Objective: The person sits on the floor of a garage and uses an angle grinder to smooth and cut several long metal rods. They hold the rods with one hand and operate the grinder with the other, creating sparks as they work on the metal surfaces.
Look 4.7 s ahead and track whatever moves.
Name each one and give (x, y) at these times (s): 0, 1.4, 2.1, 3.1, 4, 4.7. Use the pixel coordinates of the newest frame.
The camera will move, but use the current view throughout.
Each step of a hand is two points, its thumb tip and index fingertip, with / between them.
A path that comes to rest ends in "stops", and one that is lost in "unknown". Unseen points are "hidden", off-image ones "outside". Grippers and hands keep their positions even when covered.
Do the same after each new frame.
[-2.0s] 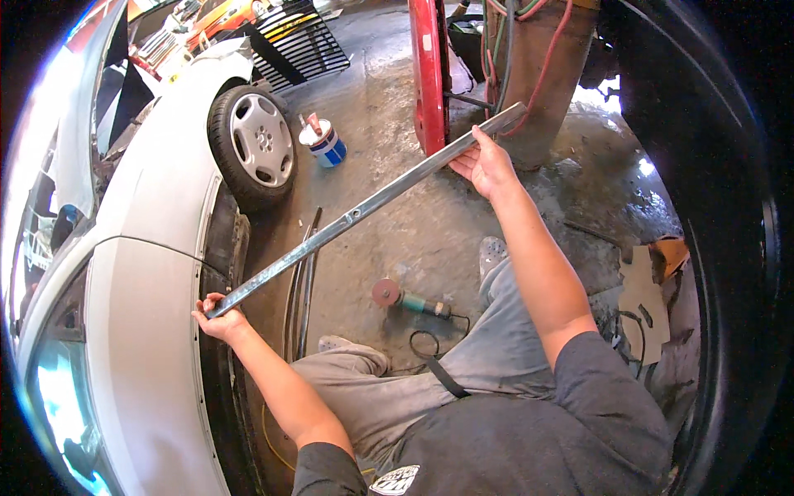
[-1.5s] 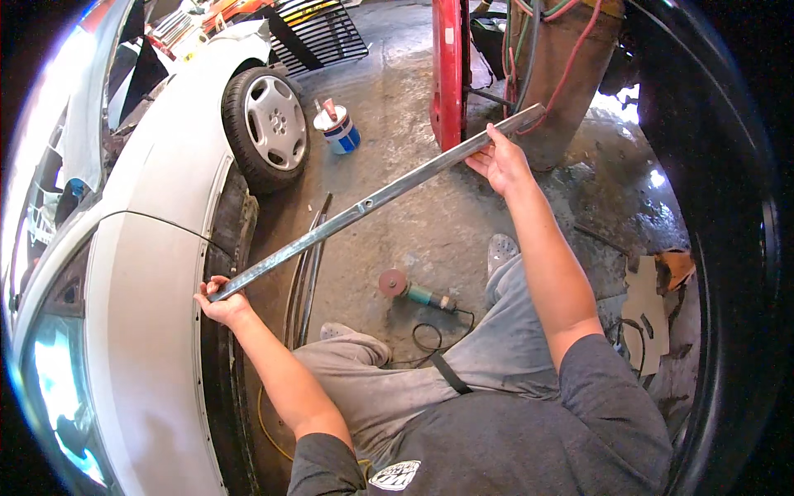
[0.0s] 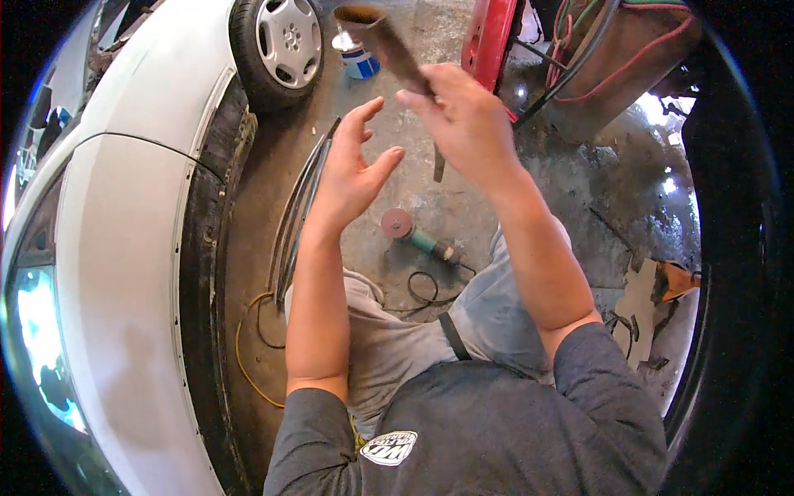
long curved metal rod: (419, 84) (336, 161) (341, 167) (437, 196) (448, 195) (367, 201)
green corded angle grinder: (424, 242) (420, 245) (446, 203) (459, 155) (506, 178) (477, 178)
left hand: (398, 148)/(382, 104) (271, 154)/(268, 153) (330, 138)/(316, 135) (465, 235)/(450, 181) (484, 232)/(468, 177) (393, 193)/(390, 171)
right hand: (404, 97)/(414, 83) (422, 257)/(430, 235) (445, 193)/(438, 202) (469, 161)/(456, 137) (515, 137)/(507, 138) (451, 160)/(443, 161)

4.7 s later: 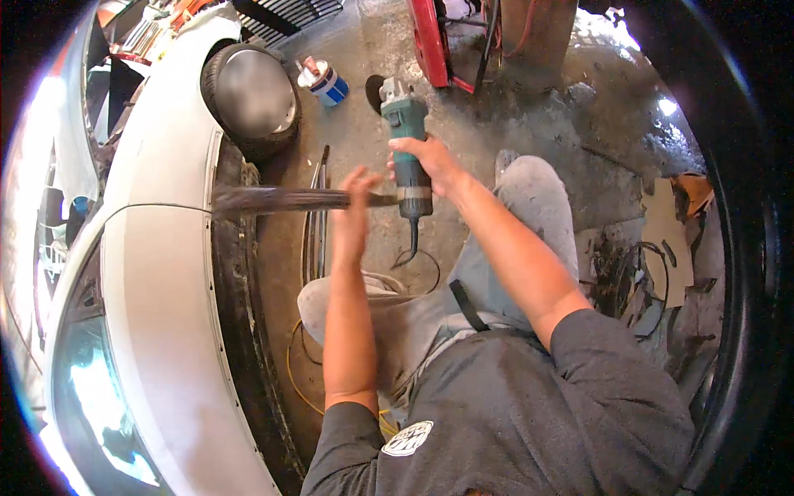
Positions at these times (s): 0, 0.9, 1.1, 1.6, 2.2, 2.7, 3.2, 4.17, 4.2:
long curved metal rod: (337, 200) (387, 230) (400, 244) (398, 234) (394, 246) (403, 228) (405, 222) stops
green corded angle grinder: (408, 146) (433, 209) (430, 208) (438, 217) (415, 232) (428, 193) (438, 172) (442, 151) (441, 150)
left hand: (355, 185)/(351, 170) (331, 288)/(341, 281) (351, 292)/(362, 290) (358, 274)/(349, 285) (373, 280)/(372, 293) stops
right hand: (390, 142)/(390, 146) (424, 216)/(433, 206) (421, 217)/(431, 204) (430, 228)/(441, 211) (412, 242)/(420, 224) (421, 202)/(430, 189) (431, 179)/(439, 171) (432, 161)/(437, 156) (432, 158)/(438, 154)

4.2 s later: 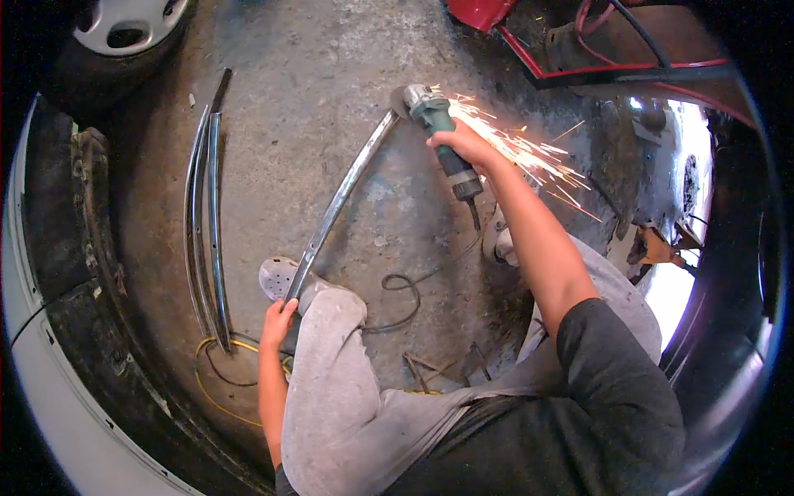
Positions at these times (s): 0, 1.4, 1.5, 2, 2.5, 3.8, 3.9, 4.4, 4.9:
long curved metal rod: (337, 203) (336, 214) (336, 214) (334, 215) (328, 219) (326, 214) (329, 212) (321, 218) (318, 219)
green corded angle grinder: (443, 135) (443, 141) (443, 138) (414, 198) (401, 212) (433, 150) (448, 138) (401, 201) (403, 183)
right hand: (428, 148)/(431, 135) (428, 151)/(428, 133) (430, 147)/(430, 130) (406, 210)/(406, 183) (399, 233)/(400, 195) (422, 164)/(426, 143) (433, 148)/(438, 131) (395, 216)/(398, 186) (396, 201)/(399, 170)

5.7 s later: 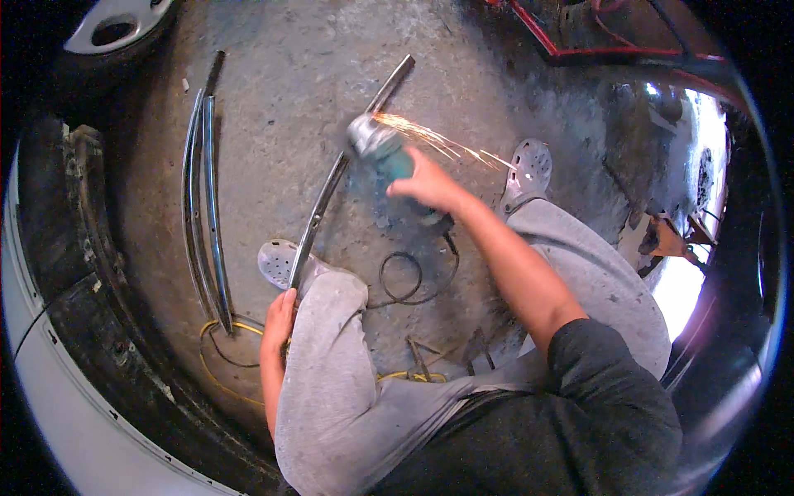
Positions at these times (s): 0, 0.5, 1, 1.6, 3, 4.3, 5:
green corded angle grinder: (398, 169) (433, 120) (386, 214) (432, 121) (440, 122) (443, 112) (434, 137)
left hand: (290, 291)/(295, 307) (291, 291)/(299, 300) (292, 289)/(296, 300) (294, 286)/(300, 300) (299, 290)/(298, 294) (301, 286)/(292, 290) (302, 288)/(289, 285)
right hand: (391, 190)/(398, 153) (418, 131)/(425, 111) (385, 236)/(386, 194) (417, 135)/(423, 114) (424, 134)/(430, 115) (428, 126)/(432, 112) (423, 152)/(428, 127)

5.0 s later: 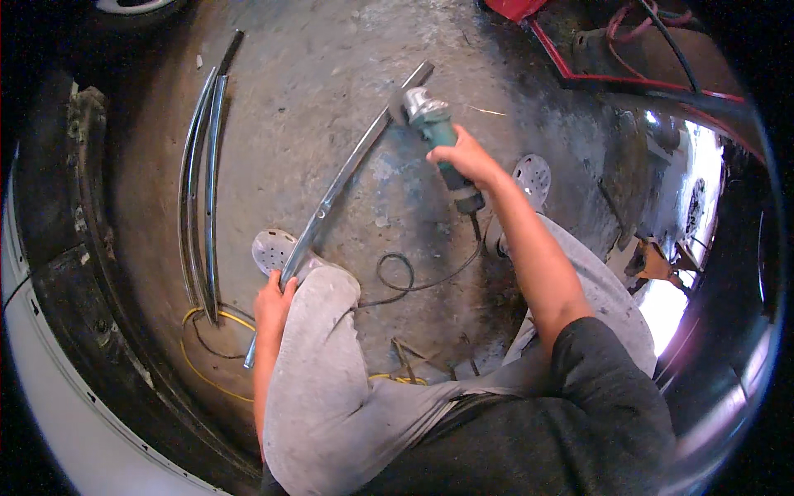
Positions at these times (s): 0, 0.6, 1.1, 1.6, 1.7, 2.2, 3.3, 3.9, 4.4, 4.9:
green corded angle grinder: (443, 144) (398, 210) (460, 122) (417, 191) (433, 162) (411, 190) (421, 204) (429, 166) (433, 139) (453, 114)
right hand: (431, 156)/(438, 133) (391, 229)/(398, 194) (442, 130)/(449, 116) (409, 208)/(414, 178) (423, 177)/(428, 151) (404, 210)/(414, 174) (407, 222)/(422, 191) (416, 181)/(427, 154) (419, 149)/(425, 128) (437, 123)/(443, 106)

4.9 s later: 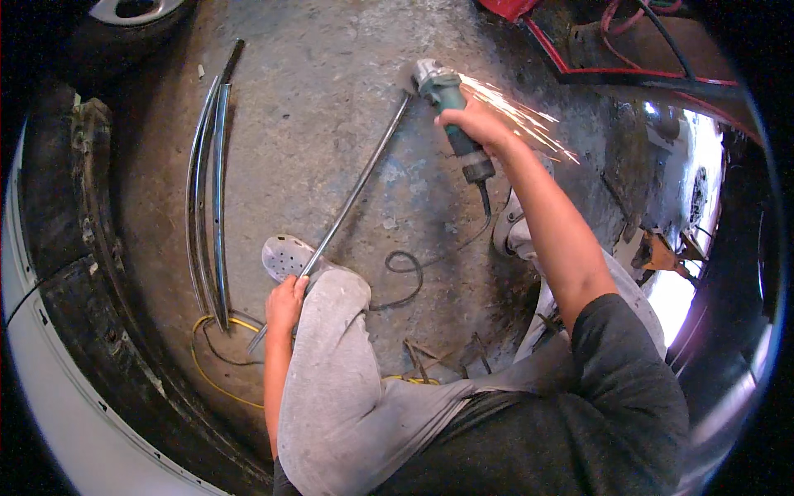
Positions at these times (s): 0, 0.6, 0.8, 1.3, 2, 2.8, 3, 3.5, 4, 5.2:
long curved metal rod: (350, 200) (347, 200) (345, 198) (334, 196) (336, 195) (331, 189) (331, 191) (332, 190) (330, 193) (343, 188)
green corded angle grinder: (455, 114) (443, 127) (443, 119) (439, 117) (440, 106) (442, 107) (438, 128) (443, 133) (455, 111) (465, 92)
left hand: (305, 277)/(295, 288) (298, 278)/(296, 290) (295, 274)/(300, 296) (289, 266)/(296, 290) (291, 264)/(296, 289) (287, 262)/(294, 290) (287, 262)/(294, 290) (287, 259)/(295, 288) (286, 261)/(294, 291) (294, 266)/(296, 280)
right hand: (440, 124)/(445, 106) (427, 134)/(430, 115) (427, 123)/(434, 111) (421, 117)/(426, 107) (422, 103)/(430, 96) (422, 109)/(429, 99) (422, 134)/(428, 116) (436, 147)/(441, 116) (447, 126)/(456, 98) (461, 109)/(463, 77)

